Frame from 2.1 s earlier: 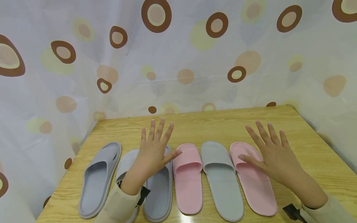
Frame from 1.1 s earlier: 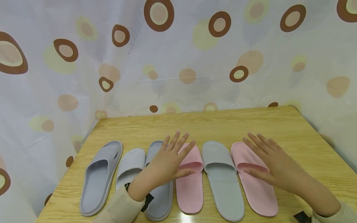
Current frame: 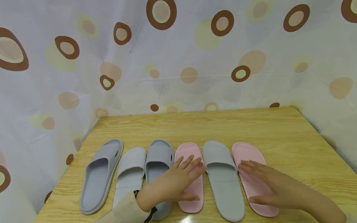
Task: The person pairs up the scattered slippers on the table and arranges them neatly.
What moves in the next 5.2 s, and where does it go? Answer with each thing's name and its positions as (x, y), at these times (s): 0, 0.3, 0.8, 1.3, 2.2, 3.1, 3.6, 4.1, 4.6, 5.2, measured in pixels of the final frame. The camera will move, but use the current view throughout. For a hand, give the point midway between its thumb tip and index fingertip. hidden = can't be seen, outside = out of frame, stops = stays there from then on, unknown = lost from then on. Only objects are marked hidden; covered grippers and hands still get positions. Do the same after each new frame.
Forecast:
pink slipper: (190, 177) (190, 177) (190, 177) (190, 177) (189, 174) (189, 168) (189, 165) (190, 163) (190, 160) (190, 156)
pink slipper: (255, 179) (255, 179) (255, 179) (255, 178) (255, 176) (255, 171) (254, 167) (254, 164) (254, 162) (254, 159)
left hand: (205, 180) (205, 184) (202, 191) (200, 193) (201, 189) (201, 183) (200, 179) (199, 176) (198, 175) (198, 170)
right hand: (246, 180) (246, 188) (251, 192) (251, 192) (252, 189) (250, 183) (252, 181) (252, 178) (252, 175) (251, 172)

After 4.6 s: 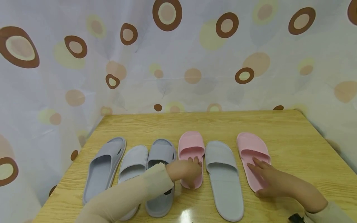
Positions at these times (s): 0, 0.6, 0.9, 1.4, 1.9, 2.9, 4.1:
pink slipper: (191, 159) (192, 156) (192, 153) (193, 150) (194, 146) (197, 141) (200, 136)
pink slipper: (256, 164) (256, 161) (256, 160) (256, 158) (257, 156) (259, 151) (265, 142)
left hand: (199, 175) (200, 170) (200, 168) (201, 162) (201, 159) (203, 152) (203, 145)
right hand: (254, 177) (253, 174) (253, 173) (253, 170) (253, 168) (255, 162) (261, 154)

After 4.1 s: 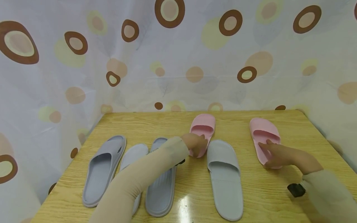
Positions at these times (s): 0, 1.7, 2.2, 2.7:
pink slipper: (267, 142) (272, 130) stops
right hand: (263, 154) (271, 141) stops

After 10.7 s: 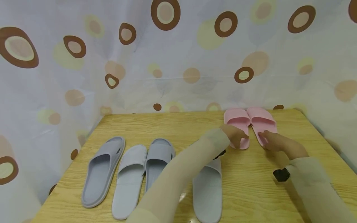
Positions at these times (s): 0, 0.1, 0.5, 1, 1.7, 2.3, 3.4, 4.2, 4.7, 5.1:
left hand: (247, 141) (244, 140) (239, 138) (232, 133) (217, 131) (203, 131) (168, 161) (141, 191) stops

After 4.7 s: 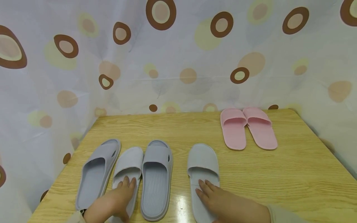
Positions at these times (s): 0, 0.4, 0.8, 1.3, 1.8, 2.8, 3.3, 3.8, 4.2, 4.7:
light gray slipper: (204, 184) (204, 184) (204, 182) (205, 176) (207, 165) (210, 148) (211, 141) (211, 136) (211, 133) (211, 131)
light gray slipper: (126, 183) (126, 183) (127, 182) (128, 179) (129, 175) (130, 169) (131, 168) (131, 165) (131, 163) (132, 160)
left hand: (138, 196) (138, 197) (139, 195) (140, 190) (141, 186) (142, 179) (142, 178) (142, 176) (143, 174) (143, 170)
right hand: (208, 205) (204, 207) (204, 205) (206, 198) (208, 186) (211, 165) (212, 157) (212, 151) (213, 147) (213, 146)

